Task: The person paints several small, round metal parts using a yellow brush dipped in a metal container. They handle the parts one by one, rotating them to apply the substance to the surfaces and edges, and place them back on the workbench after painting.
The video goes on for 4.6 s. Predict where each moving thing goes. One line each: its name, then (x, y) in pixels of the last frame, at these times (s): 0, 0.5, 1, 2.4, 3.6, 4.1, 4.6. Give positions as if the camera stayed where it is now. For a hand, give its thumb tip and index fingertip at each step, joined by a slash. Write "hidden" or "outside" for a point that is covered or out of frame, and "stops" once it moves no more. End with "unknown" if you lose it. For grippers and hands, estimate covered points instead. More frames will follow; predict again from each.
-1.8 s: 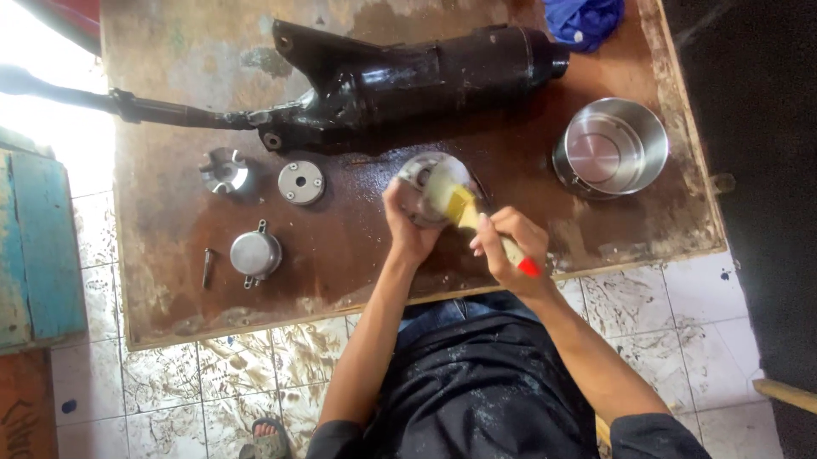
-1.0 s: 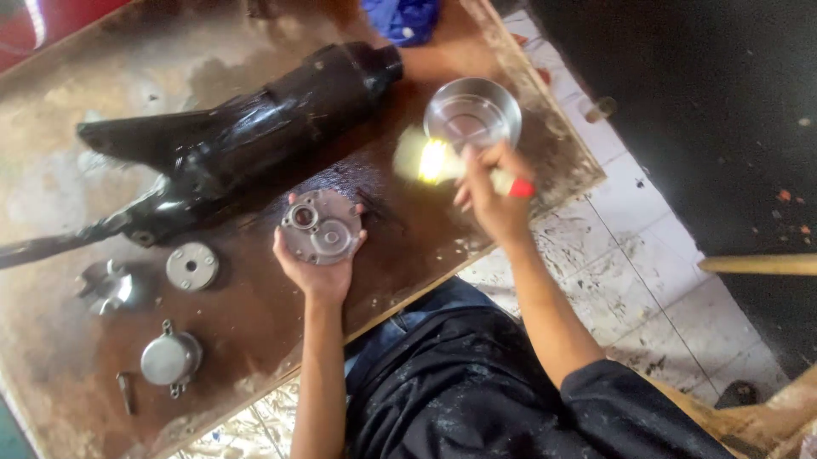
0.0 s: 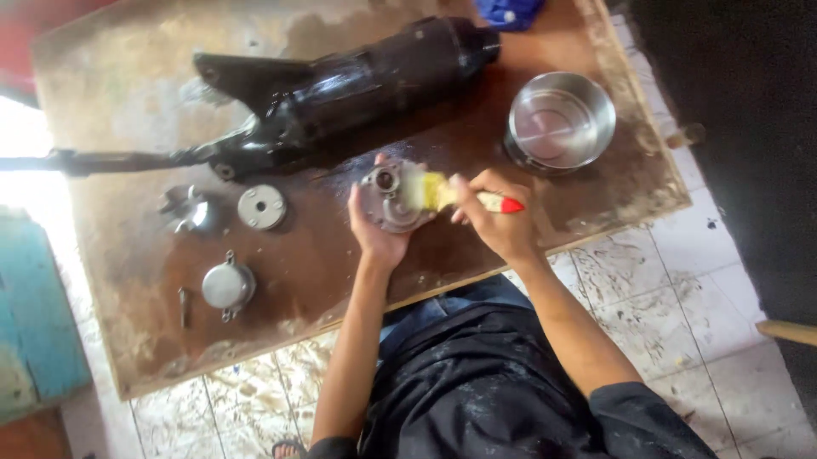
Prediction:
yellow paintbrush with red tip: (457, 194) (424, 226) (430, 237) (442, 208) (413, 239) (429, 222) (439, 206)
left hand: (351, 185)/(380, 154) (340, 186)/(366, 148) (340, 189)/(367, 152) (342, 189)/(371, 151) (341, 188)/(367, 150) (337, 188)/(364, 149) (342, 190)/(374, 153)
right hand: (453, 186)/(459, 200) (425, 218)/(433, 229) (434, 221)/(439, 229) (441, 209)/(444, 221) (418, 236)/(424, 246) (442, 202)/(450, 214) (454, 189)/(458, 204)

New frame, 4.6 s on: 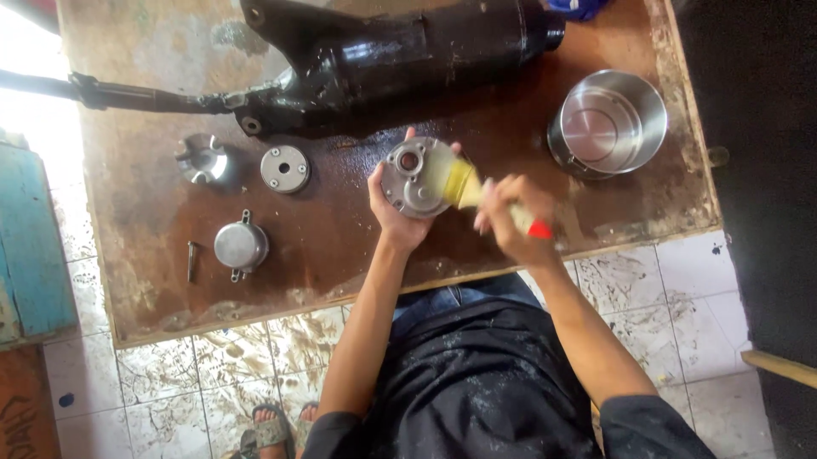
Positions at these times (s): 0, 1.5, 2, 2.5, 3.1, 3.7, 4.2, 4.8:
yellow paintbrush with red tip: (480, 195) (494, 178) (505, 160) (489, 164) (519, 197) (256, 192) (188, 197) (199, 191)
large round metal cover with tube port: (420, 176) (416, 179) (419, 183) (432, 186) (388, 195) (205, 219) (155, 227) (159, 231)
left hand: (378, 165)/(414, 131) (375, 165)/(413, 133) (385, 173)/(425, 143) (400, 175)/(439, 165) (344, 188)/(365, 160) (132, 213)/(164, 210) (144, 217)/(106, 220) (219, 234)/(182, 220)
right hand: (498, 180)/(499, 196) (500, 177)/(504, 191) (518, 159)/(519, 176) (502, 170)/(505, 180) (537, 156)/(522, 182) (193, 194)/(226, 188) (159, 207)/(189, 203) (164, 198)/(187, 186)

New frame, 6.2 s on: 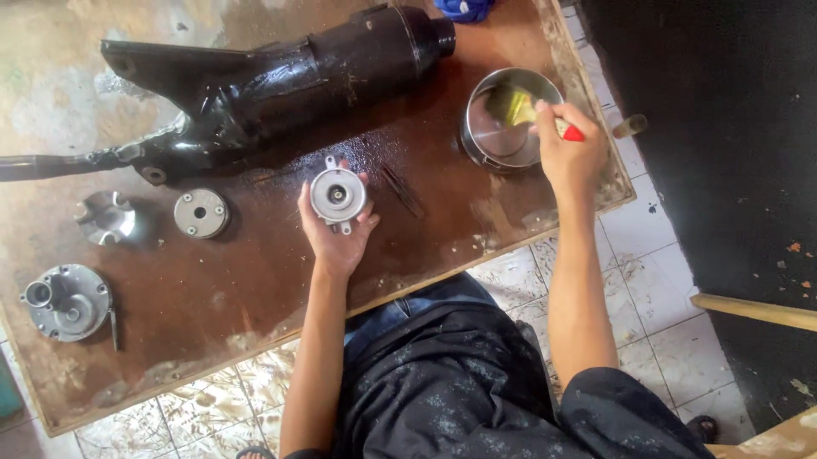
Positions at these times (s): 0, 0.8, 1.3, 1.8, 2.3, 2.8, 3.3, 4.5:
yellow paintbrush with red tip: (534, 116) (528, 131) (407, 198) (413, 203) (399, 201) (397, 200) (399, 196) (382, 227)
small round metal cap with two tabs: (337, 195) (347, 192) (357, 193) (355, 197) stops
left hand: (305, 184)/(346, 163) (313, 181)/(352, 163) (321, 182)/(360, 170) (320, 184)/(353, 165) (314, 186)/(353, 173) (313, 185)/(346, 164) (318, 188)/(354, 174) (319, 185)/(359, 176)
right hand: (545, 101)/(543, 115) (537, 122)/(528, 133) (419, 195)/(421, 203) (421, 202)/(425, 208) (410, 196)/(414, 209) (410, 195)/(412, 206) (409, 186)/(415, 203) (390, 220)/(395, 235)

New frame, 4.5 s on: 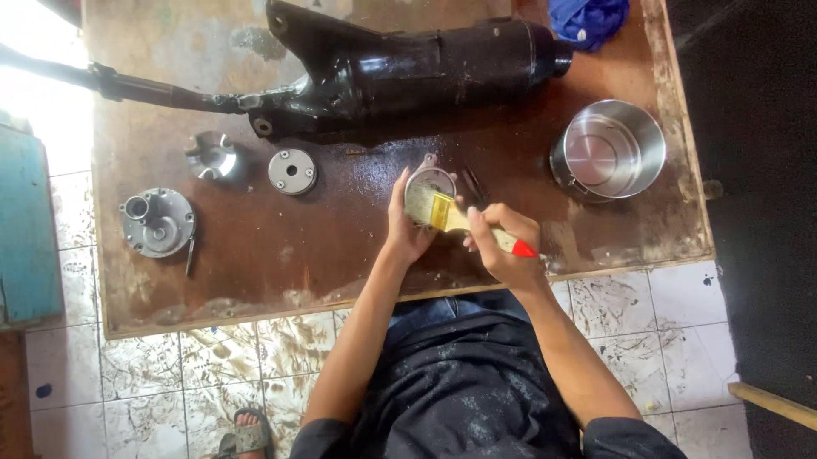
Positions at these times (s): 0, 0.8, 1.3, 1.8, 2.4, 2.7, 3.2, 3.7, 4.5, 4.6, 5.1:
yellow paintbrush with red tip: (463, 222) (471, 222) (474, 228) (461, 229) (479, 202) (486, 195) (482, 214) (473, 227) (476, 216) (486, 202) (482, 208)
left hand: (404, 171)/(442, 172) (386, 171)/(426, 157) (374, 176)/(427, 158) (379, 175)/(437, 173) (401, 177)/(428, 163) (405, 174)/(426, 156) (396, 182)/(428, 171) (413, 182)/(418, 171) (387, 172)/(425, 150) (394, 172)/(424, 148) (410, 177)/(410, 146)
right hand: (473, 216)/(473, 233) (479, 220)/(481, 233) (483, 218)/(484, 232) (474, 221)/(475, 237) (493, 197)/(491, 215) (496, 194)/(495, 212) (494, 212)/(494, 222) (484, 221)/(489, 237) (488, 210)/(489, 225) (497, 200)/(498, 213) (495, 206)/(497, 221)

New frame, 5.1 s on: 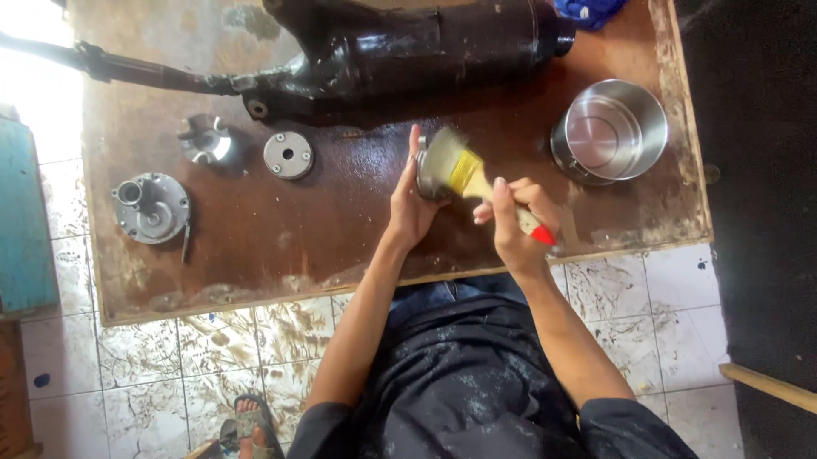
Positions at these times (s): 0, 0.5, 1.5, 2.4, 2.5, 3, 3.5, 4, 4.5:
yellow paintbrush with red tip: (485, 189) (490, 191) (483, 205) (485, 207) (478, 218) (482, 216) (492, 200) (488, 202) (497, 183)
small round metal cap with two tabs: (433, 173) (438, 175) (434, 172) (416, 164) (409, 167) (410, 170) (421, 176) (431, 178) (431, 182)
left hand: (411, 158)/(411, 127) (417, 160)/(420, 128) (402, 153)/(428, 130) (385, 152)/(430, 139) (382, 155)/(426, 142) (379, 155)/(425, 140) (393, 155)/(429, 159) (400, 152)/(440, 150) (389, 155)/(438, 138)
right hand: (498, 187)/(500, 202) (503, 184)/(505, 202) (495, 195)/(497, 212) (501, 199)/(505, 218) (499, 206)/(504, 225) (490, 210)/(496, 227) (504, 199)/(506, 212) (495, 199)/(501, 212) (508, 183)/(510, 199)

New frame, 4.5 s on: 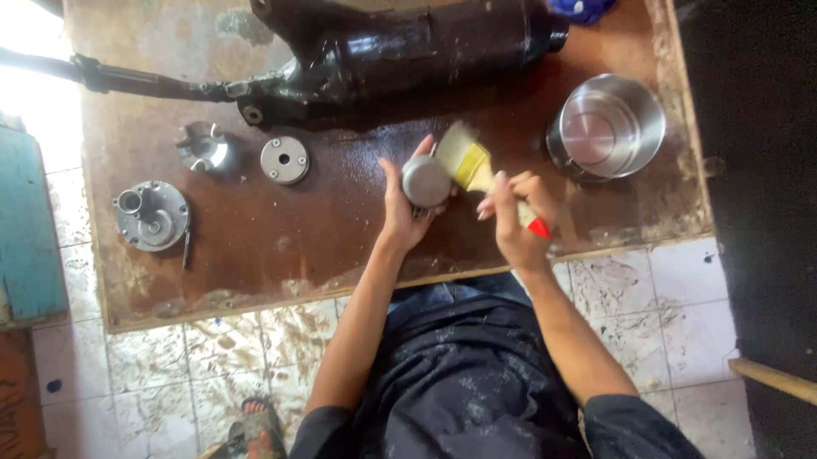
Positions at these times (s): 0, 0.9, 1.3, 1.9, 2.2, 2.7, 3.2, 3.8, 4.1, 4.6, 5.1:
yellow paintbrush with red tip: (489, 182) (465, 216) (486, 194) (470, 210) (473, 203) (486, 190) (497, 196) (469, 211) stops
left hand: (381, 157)/(430, 139) (404, 164)/(420, 131) (392, 156)/(423, 137) (395, 157)/(424, 134) (387, 159)/(419, 135) (387, 159)/(430, 163) (393, 159)/(429, 157) (385, 163)/(431, 160) (404, 167)/(429, 155) (411, 169)/(424, 140) (404, 162)/(416, 136)
right hand: (500, 182)/(502, 198) (473, 202)/(478, 220) (506, 186)/(508, 204) (480, 204)/(485, 218) (486, 193)/(492, 208) (497, 193)/(503, 207) (517, 194)/(522, 211) (478, 206)/(482, 220) (482, 203)/(488, 216) (490, 201)/(495, 215) (481, 208)/(485, 222)

